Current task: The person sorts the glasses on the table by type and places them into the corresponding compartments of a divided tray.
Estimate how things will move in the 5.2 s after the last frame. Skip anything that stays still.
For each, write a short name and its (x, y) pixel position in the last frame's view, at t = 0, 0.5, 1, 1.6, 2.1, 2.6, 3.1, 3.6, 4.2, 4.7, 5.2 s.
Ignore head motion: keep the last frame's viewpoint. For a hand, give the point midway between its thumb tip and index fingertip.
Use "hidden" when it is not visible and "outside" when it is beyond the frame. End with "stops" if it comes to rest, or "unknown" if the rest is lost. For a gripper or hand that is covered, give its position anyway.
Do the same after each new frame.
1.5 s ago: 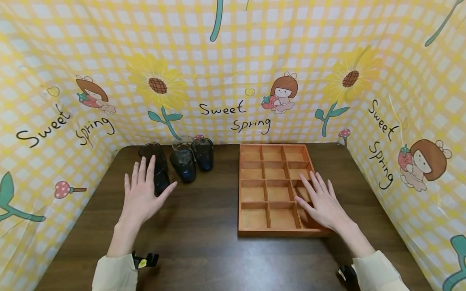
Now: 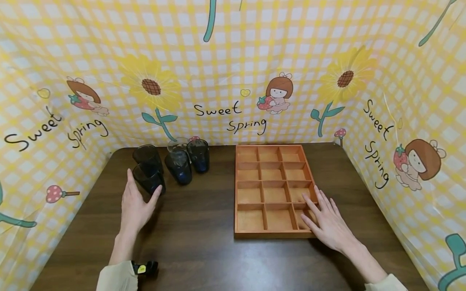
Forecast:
smoky dark glass tumbler: (150, 179) (149, 179) (149, 178) (149, 178) (153, 183) (158, 184) (165, 185) (186, 181) (209, 173) (219, 170) (230, 162)
left hand: (138, 177) (139, 175) (142, 175) (147, 175) (148, 176) (151, 179) (158, 180) (180, 175) (203, 167) (214, 163) (224, 156)

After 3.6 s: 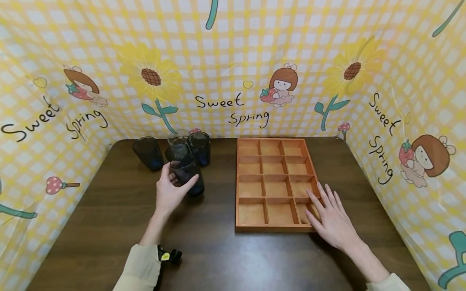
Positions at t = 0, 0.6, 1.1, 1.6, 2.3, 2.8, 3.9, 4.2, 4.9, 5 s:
smoky dark glass tumbler: (187, 175) (210, 168) (220, 165) (232, 156) (244, 145) (245, 140) stops
left hand: (181, 169) (205, 161) (215, 157) (226, 150) (236, 139) (238, 133) (243, 134) (240, 137) stops

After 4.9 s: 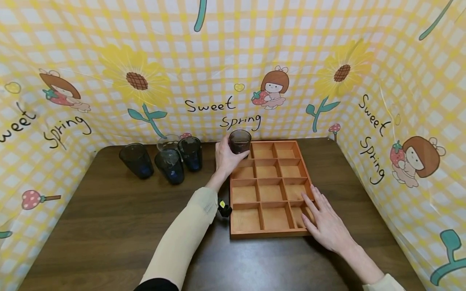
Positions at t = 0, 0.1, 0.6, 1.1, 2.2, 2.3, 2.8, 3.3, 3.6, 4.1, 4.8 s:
left hand: (233, 142) (233, 142) (233, 142) (232, 141) (214, 162) (210, 166) (192, 181) (170, 187) (159, 186) (142, 184) (134, 179)

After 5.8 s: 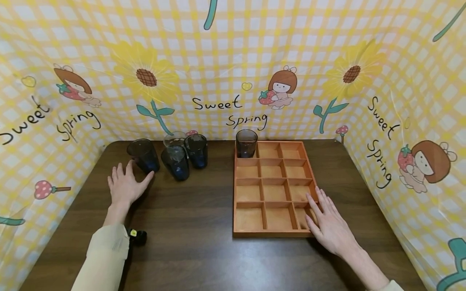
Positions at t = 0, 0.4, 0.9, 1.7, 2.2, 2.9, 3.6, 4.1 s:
smoky dark glass tumbler: (144, 156) (144, 156) (142, 155) (143, 155) (142, 157) (143, 160) (152, 172) (173, 177)
left hand: (136, 165) (136, 163) (140, 158) (139, 153) (136, 153) (136, 155) (148, 165) (169, 172)

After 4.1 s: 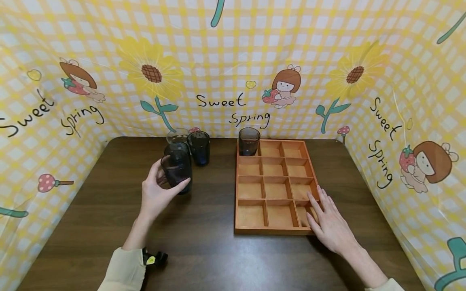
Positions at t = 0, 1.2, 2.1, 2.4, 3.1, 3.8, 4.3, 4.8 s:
smoky dark glass tumbler: (177, 172) (232, 162) (243, 160) (248, 158) (246, 157) (247, 159) stops
left hand: (172, 168) (227, 160) (238, 155) (241, 154) (240, 153) (240, 156) stops

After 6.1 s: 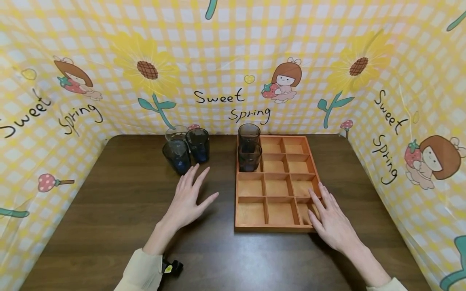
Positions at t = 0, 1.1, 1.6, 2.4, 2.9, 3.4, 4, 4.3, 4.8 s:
smoky dark glass tumbler: (177, 157) (177, 157) (177, 157) (177, 157) (181, 160) (184, 161) (193, 164) (199, 166) (208, 168)
left hand: (206, 180) (158, 169) (158, 163) (174, 155) (178, 156) (179, 157) (187, 160) (193, 163) (202, 165)

